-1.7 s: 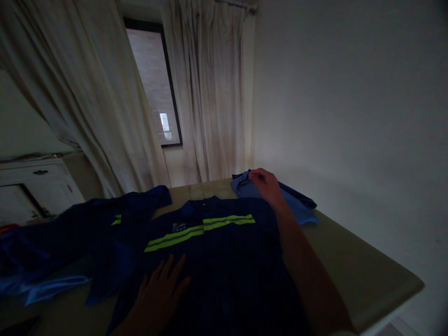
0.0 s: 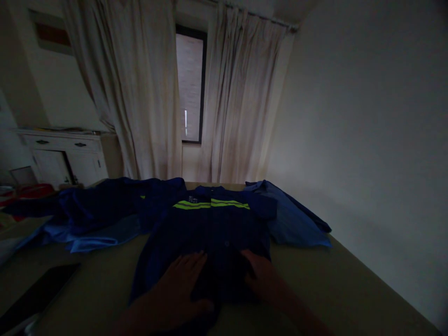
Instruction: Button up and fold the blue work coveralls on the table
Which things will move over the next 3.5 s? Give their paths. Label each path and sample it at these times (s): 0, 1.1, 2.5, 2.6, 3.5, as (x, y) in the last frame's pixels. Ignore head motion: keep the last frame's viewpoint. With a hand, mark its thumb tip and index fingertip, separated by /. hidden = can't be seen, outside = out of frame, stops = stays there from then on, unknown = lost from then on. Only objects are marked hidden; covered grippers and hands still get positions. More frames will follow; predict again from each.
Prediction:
navy work shirt with yellow reflective stripe: (210, 243) (208, 250) (212, 254) (212, 255) (213, 263)
left hand: (203, 302)/(206, 256) outside/(151, 307) outside/(206, 318) (206, 321)/(206, 314) outside
right hand: (248, 276)/(238, 253) (282, 293)/(269, 269) (283, 300)/(281, 273) (290, 297)/(289, 272) outside/(293, 295)

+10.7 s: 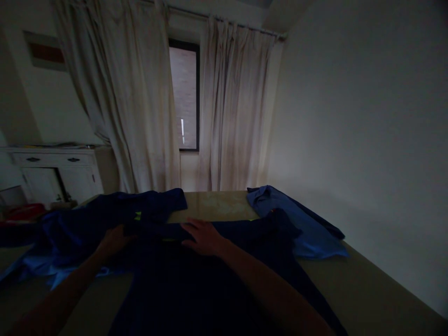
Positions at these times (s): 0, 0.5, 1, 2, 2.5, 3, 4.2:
navy work shirt with yellow reflective stripe: (214, 285) (220, 290) (220, 299) (212, 288) (212, 295) (215, 295) (220, 293)
right hand: (182, 248)/(182, 230) (169, 265)/(169, 253) (196, 227)/(194, 228) (173, 239)/(176, 228) (157, 246)/(164, 231) (145, 257)/(153, 241) (198, 219)/(196, 215)

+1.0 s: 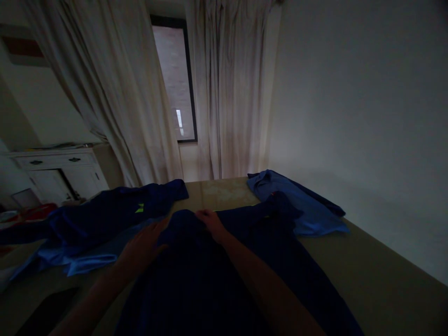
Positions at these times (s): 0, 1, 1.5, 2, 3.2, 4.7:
navy work shirt with yellow reflective stripe: (224, 275) (216, 267) (217, 273) (219, 272) (224, 270) (225, 257)
right hand: (197, 214)/(195, 215) (176, 226)/(178, 216) (160, 233)/(167, 219) (151, 243)/(157, 229) (199, 206)/(197, 203) (269, 198)/(270, 194)

